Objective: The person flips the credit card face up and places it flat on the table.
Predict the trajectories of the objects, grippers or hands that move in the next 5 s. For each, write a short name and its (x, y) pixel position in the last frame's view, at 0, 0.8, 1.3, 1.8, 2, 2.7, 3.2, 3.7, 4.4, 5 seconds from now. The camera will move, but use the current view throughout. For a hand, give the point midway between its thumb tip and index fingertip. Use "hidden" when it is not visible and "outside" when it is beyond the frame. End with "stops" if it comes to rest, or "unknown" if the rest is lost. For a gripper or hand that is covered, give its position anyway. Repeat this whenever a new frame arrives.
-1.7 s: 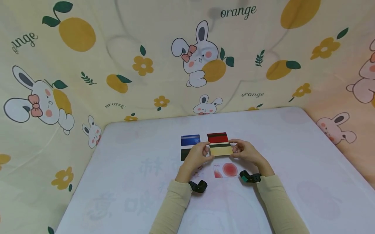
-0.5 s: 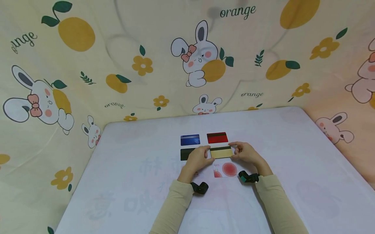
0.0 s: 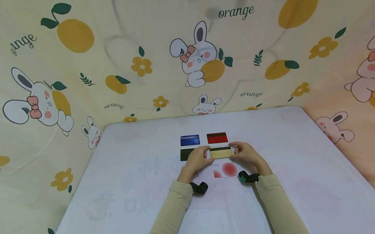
left hand: (215, 153) (211, 152) (198, 155) (189, 157) (187, 159) (186, 167) (187, 170) stops
right hand: (233, 151) (232, 151) (228, 150) (219, 153) (216, 155) (207, 164) (205, 169) stops

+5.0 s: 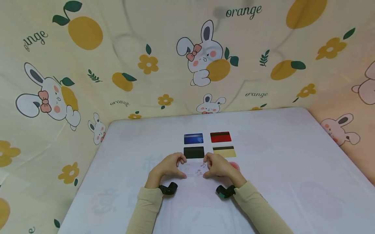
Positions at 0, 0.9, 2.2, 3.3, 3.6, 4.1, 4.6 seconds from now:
pale pink patterned card: (195, 170) (195, 168) (195, 160) stops
left hand: (189, 170) (191, 170) (191, 163) (196, 161) (200, 161) (201, 161) (200, 158)
right hand: (207, 170) (207, 170) (207, 160) (205, 161) (204, 162) (203, 162) (202, 158)

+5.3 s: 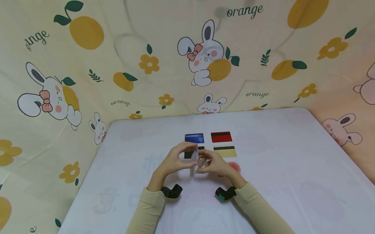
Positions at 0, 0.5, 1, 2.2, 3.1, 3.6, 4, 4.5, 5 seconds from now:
pale pink patterned card: (195, 159) (195, 160) (195, 159) (196, 160) (196, 166) (196, 169) stops
left hand: (200, 155) (201, 154) (199, 153) (188, 160) (188, 167) (189, 170) stops
right hand: (199, 162) (197, 165) (198, 165) (207, 161) (208, 167) (208, 170) stops

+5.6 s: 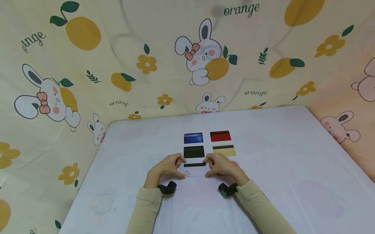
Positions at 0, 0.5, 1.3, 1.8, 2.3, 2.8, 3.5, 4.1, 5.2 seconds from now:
left hand: (188, 170) (193, 168) (220, 168) (223, 168) (223, 168) (223, 169) (222, 170) (223, 170) (229, 165)
right hand: (208, 170) (208, 168) (233, 167) (241, 167) (243, 167) (241, 167) (240, 168) (240, 169) (238, 165)

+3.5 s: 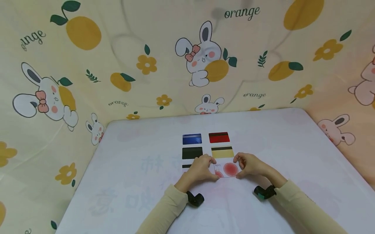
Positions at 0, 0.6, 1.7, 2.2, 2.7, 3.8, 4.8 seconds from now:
red and white card with red circle: (226, 170) (226, 170) (226, 166) (225, 166) (224, 163) (224, 158) (226, 156)
left hand: (221, 171) (221, 171) (228, 166) (230, 166) (229, 163) (231, 157) (232, 154)
right hand: (239, 169) (239, 170) (236, 166) (234, 166) (232, 162) (228, 163) (225, 165)

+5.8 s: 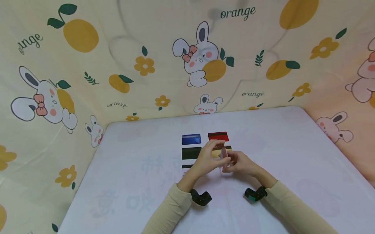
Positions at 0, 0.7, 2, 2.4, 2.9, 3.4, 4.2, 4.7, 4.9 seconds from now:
red and white card with red circle: (225, 156) (225, 157) (227, 157) (226, 159) (226, 160) (225, 163) (225, 164) stops
left hand: (231, 150) (228, 150) (223, 155) (221, 158) (220, 160) (220, 164) (220, 165) stops
right hand: (225, 164) (229, 160) (237, 160) (237, 161) (237, 162) (237, 163) stops

